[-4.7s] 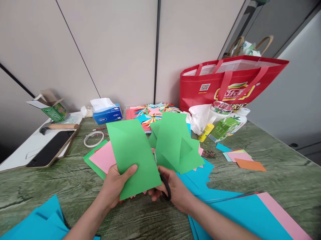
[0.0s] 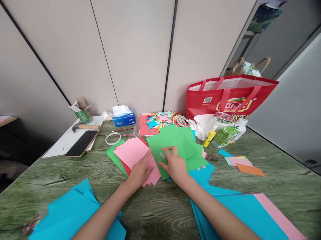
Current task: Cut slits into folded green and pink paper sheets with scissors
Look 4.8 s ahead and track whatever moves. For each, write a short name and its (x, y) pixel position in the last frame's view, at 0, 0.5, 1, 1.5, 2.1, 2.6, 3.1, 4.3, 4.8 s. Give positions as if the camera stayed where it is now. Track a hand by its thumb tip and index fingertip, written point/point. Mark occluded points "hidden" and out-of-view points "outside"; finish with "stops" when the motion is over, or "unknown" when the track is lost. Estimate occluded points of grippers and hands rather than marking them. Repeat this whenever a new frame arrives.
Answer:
black-handled scissors: (165, 157) (161, 154) (159, 150) (165, 145) (158, 159) (176, 151) (169, 169) (197, 158) hidden
green paper sheet: (160, 149) (160, 149) (161, 141) (179, 147) (184, 146) stops
creased pink paper sheet: (136, 156) (136, 156) (136, 156) (136, 156) (138, 158) (153, 142) (151, 155) (159, 148) (152, 139)
left hand: (151, 167)/(152, 150) (151, 169)/(151, 149) (161, 181)/(160, 167) (159, 175)/(162, 170) (158, 175)/(160, 176) (136, 149)/(142, 146) (147, 162)/(151, 152) (143, 153)/(144, 151) (138, 149)/(140, 147)
right hand: (161, 163)/(163, 150) (165, 157)/(162, 149) (147, 153)/(148, 148) (160, 146)/(161, 142) (149, 152)/(149, 149) (162, 141)/(163, 142) (155, 157)/(158, 160) (185, 141)/(188, 146) unknown

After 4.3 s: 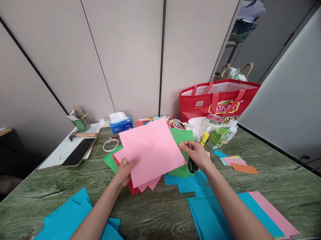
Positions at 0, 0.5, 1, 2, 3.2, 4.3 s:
black-handled scissors: (192, 160) hidden hidden (169, 168) (183, 158) (181, 145)
creased pink paper sheet: (151, 152) (145, 144) (145, 144) (146, 144) (144, 151) (154, 146)
left hand: (140, 158)/(141, 156) (136, 154)/(137, 152) (134, 155)/(135, 151) (135, 154)/(135, 150) (127, 154)/(133, 155) (141, 158)/(143, 157)

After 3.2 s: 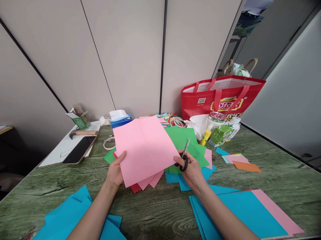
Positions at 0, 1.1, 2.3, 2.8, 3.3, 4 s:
black-handled scissors: (184, 156) (182, 143) (164, 171) stops
creased pink paper sheet: (145, 149) (156, 147) (139, 129) (147, 132) stops
left hand: (127, 151)/(133, 152) (142, 155)/(144, 154) (135, 150)/(135, 153) (140, 153)/(141, 157) stops
right hand: (175, 157)/(178, 153) (174, 144)/(179, 140) (158, 180)/(157, 171) stops

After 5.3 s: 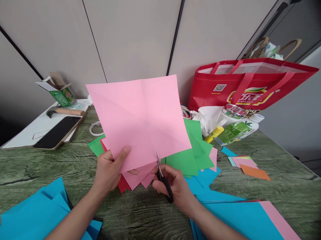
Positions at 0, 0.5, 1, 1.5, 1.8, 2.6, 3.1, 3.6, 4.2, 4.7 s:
creased pink paper sheet: (144, 123) (144, 122) (148, 124) (150, 128) (149, 127) (149, 128) (154, 133) stops
left hand: (129, 150)/(130, 156) (129, 150)/(130, 156) (131, 151)/(130, 159) (134, 153)/(133, 162) (134, 153)/(133, 163) (134, 153)/(133, 163) (137, 156)/(138, 165) stops
right hand: (152, 185)/(154, 177) (151, 183)/(154, 177) (151, 185)/(153, 174) (152, 182)/(156, 177) (152, 182)/(154, 175) (152, 179)/(155, 175) (154, 180)/(154, 165) (154, 180)/(154, 172) (152, 179)/(157, 176) (153, 179)/(155, 171)

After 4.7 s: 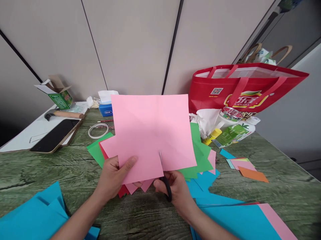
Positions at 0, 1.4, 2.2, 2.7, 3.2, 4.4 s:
creased pink paper sheet: (153, 137) (158, 140) (156, 141) (145, 138) (144, 141) (152, 149)
left hand: (137, 161)/(137, 168) (140, 164)/(141, 175) (138, 163)/(139, 163) (129, 153)/(130, 154) (127, 151)/(129, 153) (139, 161)/(138, 167)
right hand: (153, 183)/(155, 175) (154, 180)/(161, 180) (159, 182)/(163, 186) (151, 186)/(153, 177) (154, 188)/(151, 161) (152, 186)/(154, 173)

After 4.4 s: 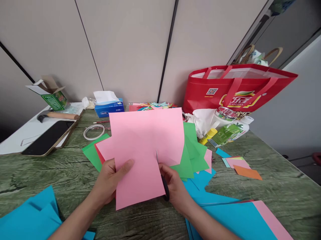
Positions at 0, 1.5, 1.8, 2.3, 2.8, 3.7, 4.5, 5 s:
black-handled scissors: (163, 179) (165, 181) (164, 181) (165, 181) (165, 181) (163, 181) (165, 185) (166, 185)
creased pink paper sheet: (148, 150) (146, 153) (147, 153) (146, 153) (147, 153) (144, 157) (148, 159) (148, 160)

